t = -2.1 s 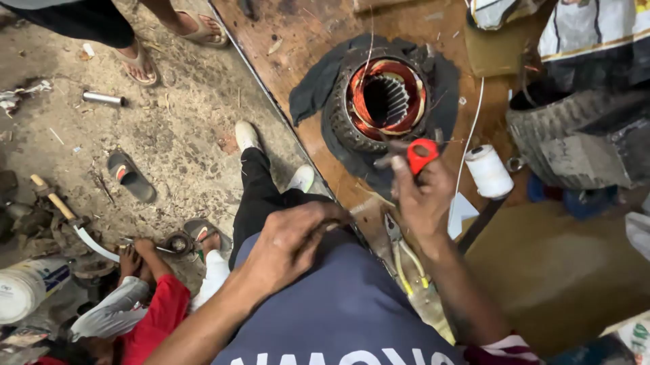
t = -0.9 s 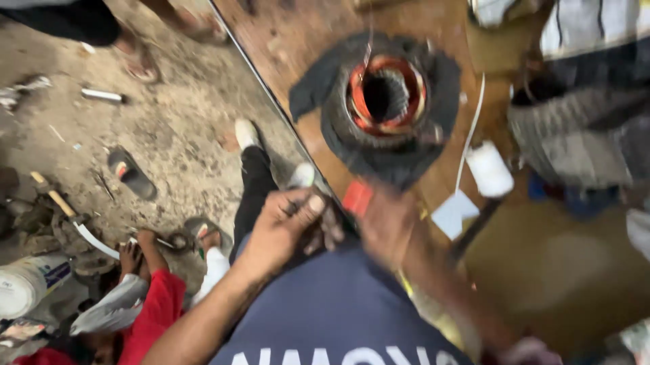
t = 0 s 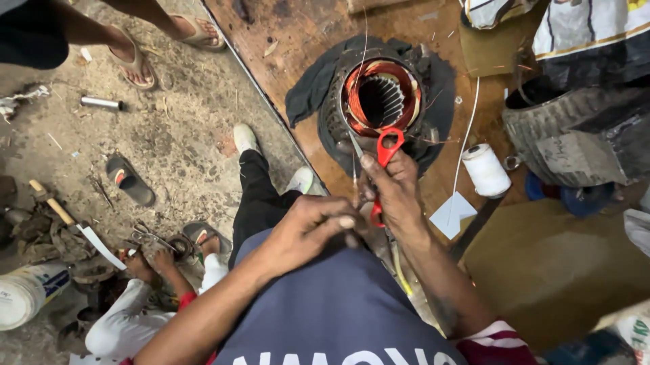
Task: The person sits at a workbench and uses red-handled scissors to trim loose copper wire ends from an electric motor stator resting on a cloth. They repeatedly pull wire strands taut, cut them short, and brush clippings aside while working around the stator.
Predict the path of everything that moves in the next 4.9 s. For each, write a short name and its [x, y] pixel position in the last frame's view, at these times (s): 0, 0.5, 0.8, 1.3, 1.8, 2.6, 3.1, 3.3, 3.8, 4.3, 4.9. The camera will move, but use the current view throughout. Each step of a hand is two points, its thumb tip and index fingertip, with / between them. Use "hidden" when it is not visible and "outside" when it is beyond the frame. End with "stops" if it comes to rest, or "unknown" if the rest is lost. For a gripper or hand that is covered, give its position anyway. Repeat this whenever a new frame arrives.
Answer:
red-handled scissors: [378, 170] [365, 167] [372, 157] [379, 167] [346, 206] [374, 175] [380, 164] [381, 164] [385, 158] [372, 167] [387, 153]
left hand: [354, 223]/[361, 230] [310, 201]/[321, 218] [309, 231]/[312, 222] [324, 239]/[340, 212] [324, 227]/[320, 223] [305, 226]/[307, 221] [353, 241]/[377, 220] [343, 239]/[368, 215] [309, 227]/[314, 214] [307, 193]/[319, 219] [297, 205]/[302, 192]
right hand: [367, 159]/[359, 141] [355, 196]/[360, 179] [365, 179]/[366, 181] [364, 157]/[357, 141] [350, 197]/[337, 191] [358, 187]/[354, 181] [363, 154]/[353, 141] [367, 153]/[361, 138] [365, 161]/[357, 147] [369, 171]/[368, 159] [369, 153]/[366, 134]

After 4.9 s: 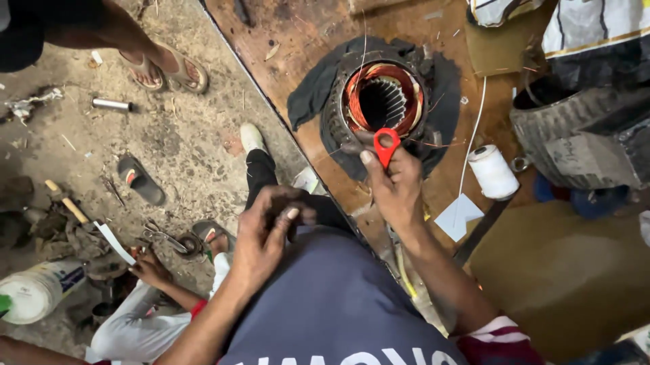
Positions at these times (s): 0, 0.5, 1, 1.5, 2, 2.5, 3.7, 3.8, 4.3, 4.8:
red-handled scissors: [383, 155] [380, 161] [376, 165] [358, 188] [340, 209] [335, 218] [374, 168] [376, 162] [365, 179] [461, 145]
left hand: [293, 210]/[299, 196] [300, 216]/[315, 213] [336, 232]/[364, 220] [303, 235]/[314, 217] [297, 198]/[307, 212] [310, 211]/[319, 221] [307, 241]/[322, 227] [303, 238]/[307, 225] [299, 246]/[321, 231] [335, 195]/[311, 133]
right hand: [364, 156]/[361, 136] [361, 155]/[357, 141] [361, 154]/[353, 139] [358, 177]/[350, 164] [360, 194]/[356, 176] [352, 185]/[351, 180] [362, 157]/[352, 144] [359, 166]/[352, 152] [367, 176]/[366, 162] [460, 129]/[453, 115]

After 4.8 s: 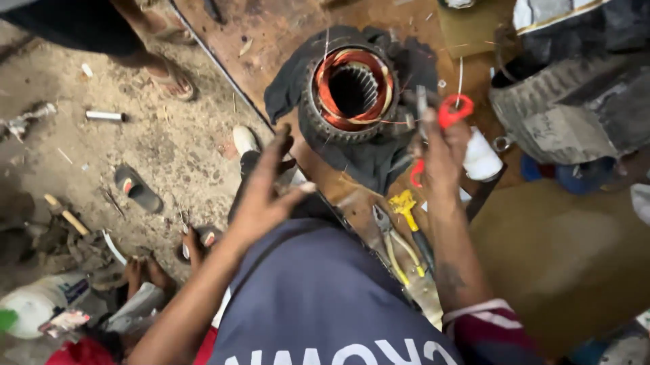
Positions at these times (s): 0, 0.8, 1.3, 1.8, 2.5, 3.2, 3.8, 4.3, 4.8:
red-handled scissors: [437, 130] [396, 209] [349, 213] [348, 203] [351, 197] [423, 178] [324, 202] [320, 203] [311, 217]
left hand: [312, 187]/[284, 128] [313, 154]/[298, 118] [348, 161]/[353, 153] [338, 152]/[340, 146] [297, 181]/[305, 183] [296, 194]/[304, 212] [308, 190]/[303, 210] [305, 180]/[308, 200] [301, 186]/[300, 207]
right hand: [434, 113]/[427, 100] [385, 194]/[383, 177] [347, 212]/[351, 199] [344, 205]/[347, 195] [336, 201]/[337, 186] [400, 177]/[405, 171] [332, 204]/[331, 193] [324, 209]/[328, 194] [316, 211]/[315, 199]

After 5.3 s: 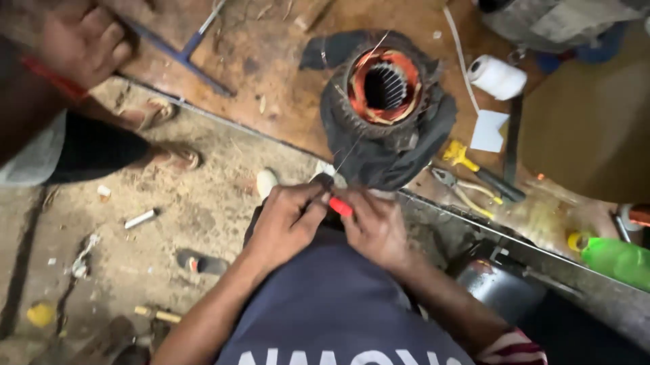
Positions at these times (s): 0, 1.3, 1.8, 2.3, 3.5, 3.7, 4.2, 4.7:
red-handled scissors: [340, 207] [365, 182] [372, 167] [366, 173] [393, 146] [387, 163] [355, 201] [354, 200]
left hand: [325, 196]/[324, 204] [325, 195]/[324, 209] [300, 172]/[327, 168] [326, 195]/[322, 203] [329, 187]/[326, 200] [332, 196]/[326, 202] [330, 195]/[327, 198] [324, 197]/[325, 202]
right hand: [342, 205]/[338, 191] [351, 189]/[351, 174] [352, 172]/[347, 158] [366, 182]/[368, 169] [350, 211]/[347, 194] [383, 184]/[386, 176] [365, 191]/[367, 183] [356, 196]/[357, 182]

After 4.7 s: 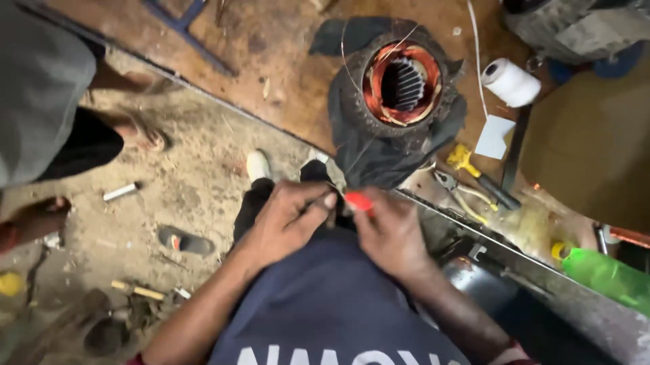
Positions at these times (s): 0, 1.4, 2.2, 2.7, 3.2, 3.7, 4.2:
red-handled scissors: [357, 202] [349, 209] [389, 165] [356, 197] [353, 202] [364, 185] [394, 172]
left hand: [328, 200]/[328, 204] [333, 201]/[320, 210] [314, 173]/[318, 169] [317, 213]/[330, 201] [316, 204]/[325, 195] [313, 206]/[322, 198] [296, 134]/[302, 138]
right hand: [360, 198]/[362, 183] [367, 200]/[366, 183] [376, 150]/[378, 145] [364, 184]/[367, 175] [372, 198]/[381, 179] [363, 209]/[366, 200] [383, 153]/[376, 135]

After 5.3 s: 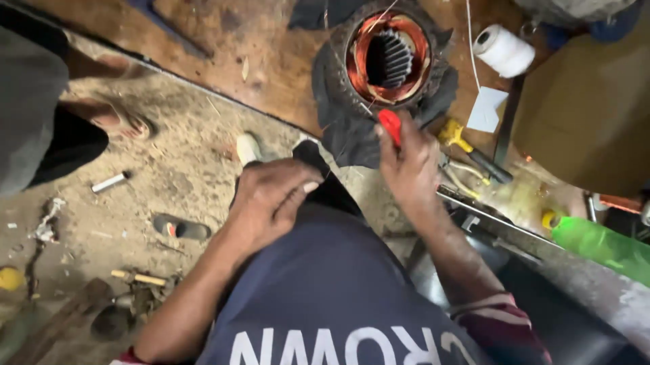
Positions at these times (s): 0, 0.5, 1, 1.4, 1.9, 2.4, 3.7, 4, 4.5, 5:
red-handled scissors: [389, 126] [389, 149] [390, 152] [378, 151] [379, 153] [381, 163] [350, 195] [376, 150] [397, 122] [346, 198]
left hand: [308, 193]/[316, 183] [316, 202]/[319, 204] [341, 201]/[360, 190] [302, 203]/[315, 192] [306, 204]/[316, 195] [306, 207]/[317, 199] [315, 191]/[321, 191] [314, 192]/[320, 194] [289, 109]/[291, 111] [307, 214]/[320, 202]
right hand: [384, 167]/[390, 150] [374, 165]/[372, 152] [376, 138]/[371, 129] [366, 177]/[362, 169] [363, 183]/[368, 166] [356, 180]/[356, 167] [377, 142]/[375, 133] [368, 172]/[367, 161] [378, 120]/[377, 102] [375, 170]/[366, 155]

